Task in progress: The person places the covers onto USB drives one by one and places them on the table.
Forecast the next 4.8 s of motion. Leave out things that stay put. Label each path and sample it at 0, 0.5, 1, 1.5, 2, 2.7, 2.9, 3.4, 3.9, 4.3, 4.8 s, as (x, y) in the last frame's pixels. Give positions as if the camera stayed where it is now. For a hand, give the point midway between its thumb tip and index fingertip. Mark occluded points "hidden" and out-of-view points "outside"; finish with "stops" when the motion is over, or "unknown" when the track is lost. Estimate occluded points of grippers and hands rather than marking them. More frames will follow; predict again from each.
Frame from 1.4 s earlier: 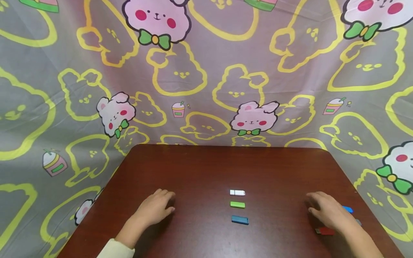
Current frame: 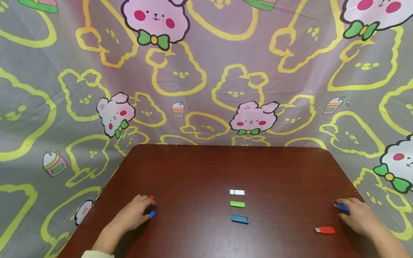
bright blue USB drive: (342, 207) (342, 208) (340, 208) (331, 204) (319, 203) (296, 205) (289, 205) (275, 203) (261, 203) (252, 205) (245, 205)
blue USB cap: (152, 214) (152, 214) (152, 213) (160, 207) (168, 204) (187, 199) (192, 198) (203, 199) (212, 200) (219, 202) (226, 203)
left hand: (153, 212) (154, 216) (154, 217) (161, 210) (171, 206) (189, 201) (194, 201) (204, 201) (214, 202) (221, 205) (227, 207)
right hand: (340, 211) (341, 210) (342, 210) (331, 206) (318, 205) (294, 207) (287, 208) (274, 206) (259, 206) (251, 206) (244, 207)

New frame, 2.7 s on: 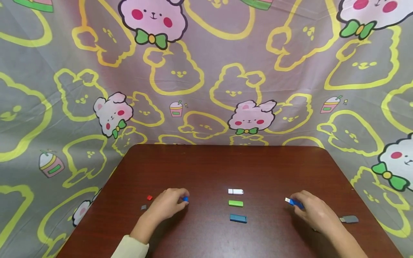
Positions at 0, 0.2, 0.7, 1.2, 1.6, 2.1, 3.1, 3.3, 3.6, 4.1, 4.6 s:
bright blue USB drive: (294, 203) (287, 203) (274, 202) (259, 202) (251, 203) (244, 205) (236, 206) (235, 204) (232, 204) (227, 205) (215, 207)
blue USB cap: (185, 199) (191, 198) (201, 198) (211, 200) (218, 201) (225, 203) (228, 205) (228, 204) (228, 203) (222, 204) (209, 204)
left hand: (188, 201) (193, 201) (203, 201) (212, 202) (219, 204) (226, 206) (231, 206) (229, 205) (229, 205) (224, 206) (211, 207)
right hand: (292, 205) (285, 206) (272, 204) (258, 205) (249, 205) (242, 206) (234, 206) (233, 205) (229, 203) (225, 205) (245, 204)

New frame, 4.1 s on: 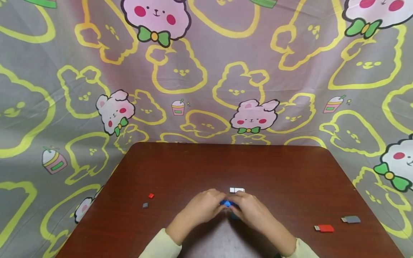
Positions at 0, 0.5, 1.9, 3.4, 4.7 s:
bright blue USB drive: (229, 204) (217, 205) (211, 208) stops
blue USB cap: (224, 203) (211, 202) (205, 205) stops
left hand: (226, 205) (213, 206) (206, 208) (155, 197) (152, 198)
right hand: (227, 204) (247, 203) (304, 218) (324, 232) (322, 232)

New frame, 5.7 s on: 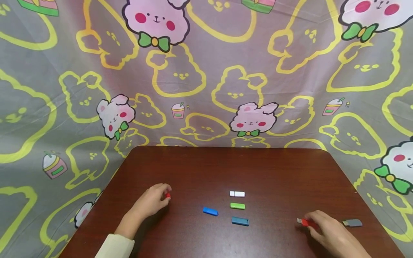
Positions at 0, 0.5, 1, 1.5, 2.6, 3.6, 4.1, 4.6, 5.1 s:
red USB drive: (307, 223) (299, 220) (281, 217) (267, 217) (245, 215) (243, 215) (241, 214) (239, 212) (238, 210)
red USB cap: (168, 196) (178, 197) (194, 203) (208, 207) (229, 212) (233, 214) (235, 213) (234, 211) (233, 209)
left hand: (170, 196) (180, 199) (195, 205) (208, 210) (229, 215) (235, 216) (236, 215) (237, 213) (234, 210)
right hand: (307, 227) (299, 224) (281, 222) (268, 220) (246, 218) (243, 218) (242, 217) (240, 214) (239, 212)

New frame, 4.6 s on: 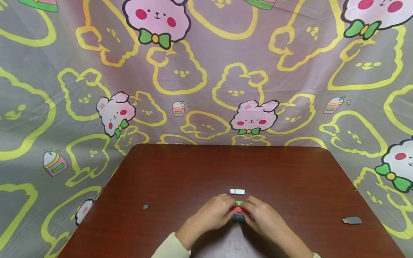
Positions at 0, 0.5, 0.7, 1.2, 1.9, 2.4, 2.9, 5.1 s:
red USB drive: (239, 210) (238, 208) (237, 206) (229, 200) (218, 197) (216, 197) stops
red USB cap: (235, 209) (233, 207) (231, 204) (223, 199) (213, 196) (210, 195) stops
left hand: (237, 211) (235, 208) (233, 206) (223, 201) (214, 198) (211, 198) (210, 199) (145, 212)
right hand: (241, 212) (239, 210) (240, 208) (252, 207) (275, 210) (289, 214) (302, 217) (357, 229)

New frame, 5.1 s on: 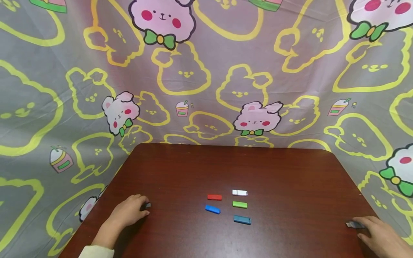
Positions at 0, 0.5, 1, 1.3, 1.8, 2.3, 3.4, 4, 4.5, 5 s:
gray USB drive: (356, 224) (356, 225) (352, 222) (342, 218) (328, 217) (313, 217) (285, 216) (273, 215) (261, 214) (252, 214)
gray USB cap: (148, 205) (150, 206) (153, 205) (160, 203) (172, 204) (182, 206) (206, 207) (218, 207) (226, 208) (230, 209)
left hand: (147, 210) (148, 210) (152, 208) (160, 206) (172, 206) (184, 209) (208, 210) (219, 210) (227, 211) (232, 212)
right hand: (360, 233) (359, 230) (357, 229) (344, 224) (326, 220) (312, 221) (283, 219) (271, 217) (259, 216) (252, 215)

